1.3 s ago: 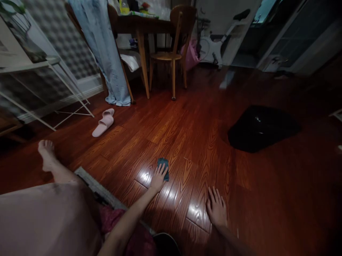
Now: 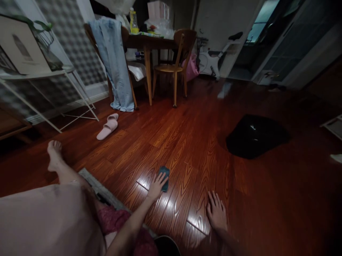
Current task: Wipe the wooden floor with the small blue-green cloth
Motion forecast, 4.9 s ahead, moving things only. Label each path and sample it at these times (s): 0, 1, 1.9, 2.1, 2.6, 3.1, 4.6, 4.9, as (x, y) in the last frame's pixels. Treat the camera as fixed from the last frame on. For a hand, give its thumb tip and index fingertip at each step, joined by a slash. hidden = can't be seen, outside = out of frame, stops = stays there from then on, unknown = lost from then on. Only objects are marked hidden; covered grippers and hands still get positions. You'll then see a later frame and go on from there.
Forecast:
small blue-green cloth: (164, 178) (174, 195) (180, 201) (165, 186) (150, 181) (169, 189) (128, 175) (124, 174)
left hand: (161, 189)/(167, 177) (171, 209)/(178, 194) (176, 216)/(185, 201) (162, 200)/(168, 186) (153, 194)/(154, 180) (166, 204)/(174, 189) (130, 182)/(133, 173) (130, 178)/(128, 170)

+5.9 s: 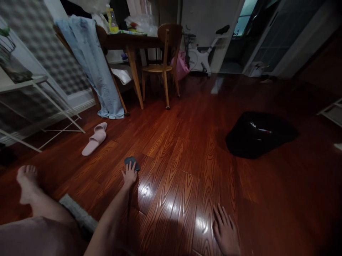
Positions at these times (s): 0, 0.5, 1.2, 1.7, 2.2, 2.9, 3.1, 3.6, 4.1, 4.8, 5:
small blue-green cloth: (132, 164) (167, 161) (155, 181) (119, 190) (172, 204) (145, 196) (175, 211) (128, 196) (186, 222) (138, 196) (167, 203)
left hand: (136, 170)/(136, 161) (168, 171)/(171, 161) (151, 193)/(159, 181) (125, 196)/(123, 187) (171, 219)/(176, 202) (148, 209)/(149, 195) (173, 228)/(179, 211) (134, 205)/(134, 192) (183, 242)/(190, 223) (144, 207)/(143, 194) (168, 221)/(172, 205)

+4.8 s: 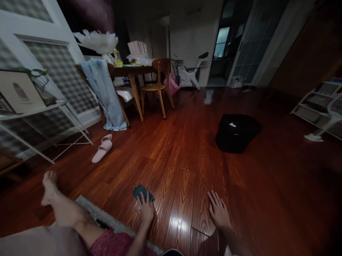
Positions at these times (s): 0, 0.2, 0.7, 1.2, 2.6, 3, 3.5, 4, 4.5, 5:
small blue-green cloth: (143, 193) (169, 197) (173, 200) (171, 199) (222, 219) (215, 214) (215, 239) (201, 212) (193, 208) (198, 231)
left hand: (149, 202)/(148, 191) (171, 212)/(174, 198) (175, 218)/(176, 199) (169, 213)/(166, 196) (163, 231)/(166, 210) (163, 230)/(165, 211) (164, 231)/(166, 211) (164, 231)/(170, 213) stops
right hand: (211, 205)/(207, 193) (211, 204)/(207, 193) (211, 205)/(207, 192) (208, 203)/(207, 191) (216, 233)/(214, 213) (207, 225)/(209, 209) (208, 252)/(206, 230) (193, 225)/(194, 208) (187, 221)/(186, 205) (193, 251)/(188, 230)

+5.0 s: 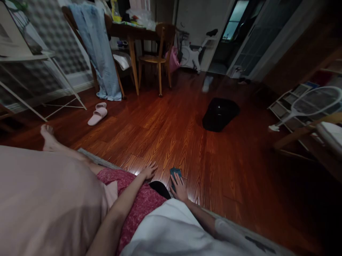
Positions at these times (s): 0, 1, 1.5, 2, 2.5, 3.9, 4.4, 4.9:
small blue-green cloth: (176, 176) (196, 172) (186, 171) (209, 173) (192, 177) (194, 161) (209, 171) (213, 160)
right hand: (171, 186)/(170, 175) (190, 178)/(191, 170) (180, 179)/(181, 170) (200, 174)/(204, 169) (188, 186)/(187, 176) (185, 164)/(189, 158) (202, 176)/(203, 169) (204, 158)/(210, 156)

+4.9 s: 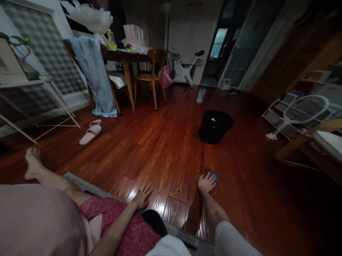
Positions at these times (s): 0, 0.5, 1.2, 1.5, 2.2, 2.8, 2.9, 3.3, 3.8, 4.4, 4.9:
small blue-green cloth: (213, 177) (186, 158) (159, 176) (163, 165) (169, 189) (175, 191) (176, 194) (173, 174) (177, 199) (176, 190) (175, 179)
right hand: (204, 175)/(210, 172) (178, 159)/(182, 155) (155, 185)/(154, 175) (158, 173)/(158, 165) (165, 199)/(163, 188) (170, 203)/(169, 191) (171, 206)/(170, 195) (167, 181)/(169, 172) (173, 213)/(173, 195) (175, 201)/(172, 187) (175, 192)/(171, 176)

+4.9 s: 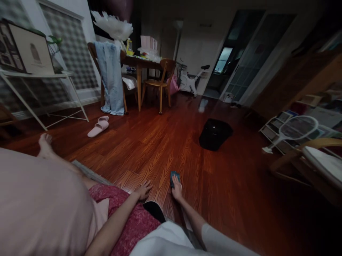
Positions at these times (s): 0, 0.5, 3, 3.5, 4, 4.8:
small blue-green cloth: (175, 178) (174, 197) (169, 165) (172, 176) (179, 192) (175, 185)
right hand: (174, 190)/(171, 175) (174, 211)/(168, 195) (164, 171)/(165, 163) (168, 184)/(169, 174) (172, 201)/(174, 190) (169, 193)/(170, 183)

